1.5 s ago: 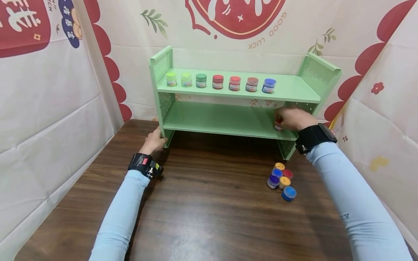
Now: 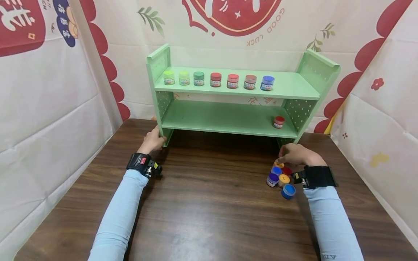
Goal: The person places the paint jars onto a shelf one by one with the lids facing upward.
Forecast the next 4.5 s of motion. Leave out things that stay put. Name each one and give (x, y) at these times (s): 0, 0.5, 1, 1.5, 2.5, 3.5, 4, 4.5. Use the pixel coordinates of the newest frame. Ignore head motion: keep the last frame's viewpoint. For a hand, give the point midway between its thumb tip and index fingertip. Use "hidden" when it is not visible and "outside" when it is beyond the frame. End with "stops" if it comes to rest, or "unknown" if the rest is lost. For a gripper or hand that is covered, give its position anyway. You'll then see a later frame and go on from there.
paint jar with yellow-orange lid: (278, 165) (272, 163) (269, 161) (268, 163) (267, 163) (267, 143) (262, 122) (262, 119)
right hand: (285, 161) (280, 158) (275, 160) (272, 163) (274, 159) (274, 140) (266, 123) (267, 121)

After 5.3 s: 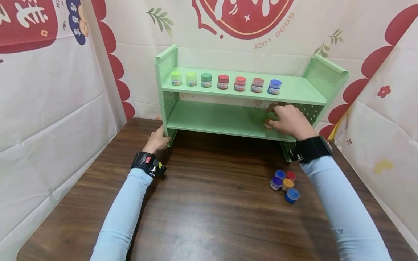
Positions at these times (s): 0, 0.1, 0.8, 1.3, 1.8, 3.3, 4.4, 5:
paint jar with dark red lid: (291, 176) (291, 176) (291, 176) (290, 172) (286, 168) (283, 164) (283, 164) (278, 151)
right hand: (274, 118) (276, 119) (293, 160) (295, 169) (290, 166) (287, 164) (289, 161) (284, 147)

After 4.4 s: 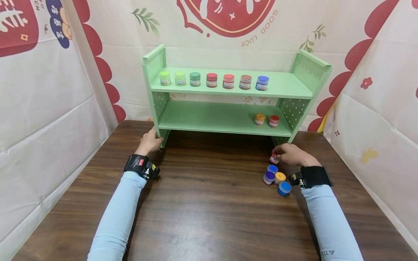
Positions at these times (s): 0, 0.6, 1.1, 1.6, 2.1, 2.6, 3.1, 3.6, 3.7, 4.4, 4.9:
paint jar with dark red lid: (274, 159) (269, 146) (250, 124) (243, 118) stops
paint jar with royal blue lid: (272, 170) (272, 170) (272, 170) (272, 170) (272, 170) (272, 170) (272, 170) (272, 170) (272, 170) (269, 167) (266, 163)
right hand: (280, 155) (275, 142) (255, 120) (248, 117) (248, 117) (257, 128) (270, 148) (272, 157) (274, 159) (276, 159) (273, 161)

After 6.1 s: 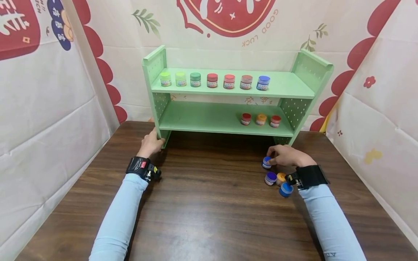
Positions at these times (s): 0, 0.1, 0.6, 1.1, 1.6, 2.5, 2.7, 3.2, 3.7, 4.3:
paint jar with royal blue lid: (267, 162) (268, 163) (269, 165) (269, 164) (268, 163) (266, 160) (266, 158) (253, 142) (231, 118) (231, 117)
right hand: (274, 161) (274, 161) (274, 164) (275, 162) (273, 161) (272, 159) (271, 156) (259, 140) (238, 117) (235, 117)

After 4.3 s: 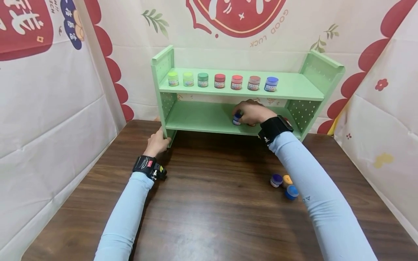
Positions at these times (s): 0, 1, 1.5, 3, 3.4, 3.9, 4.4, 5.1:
paint jar with purple lid: (276, 181) (276, 181) (276, 181) (276, 179) (271, 171) (269, 167) stops
right hand: (242, 118) (243, 113) (267, 134) (280, 174) (276, 169) (275, 165) stops

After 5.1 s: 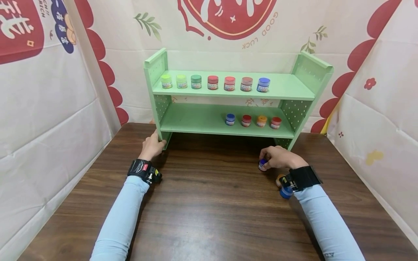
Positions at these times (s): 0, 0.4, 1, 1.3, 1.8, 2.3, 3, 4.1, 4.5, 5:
paint jar with purple lid: (263, 165) (263, 164) (264, 164) (264, 164) (251, 153) (227, 125) (218, 118) stops
right hand: (266, 164) (268, 162) (268, 161) (269, 161) (257, 150) (234, 123) (222, 117) (240, 119) (273, 155) (286, 177)

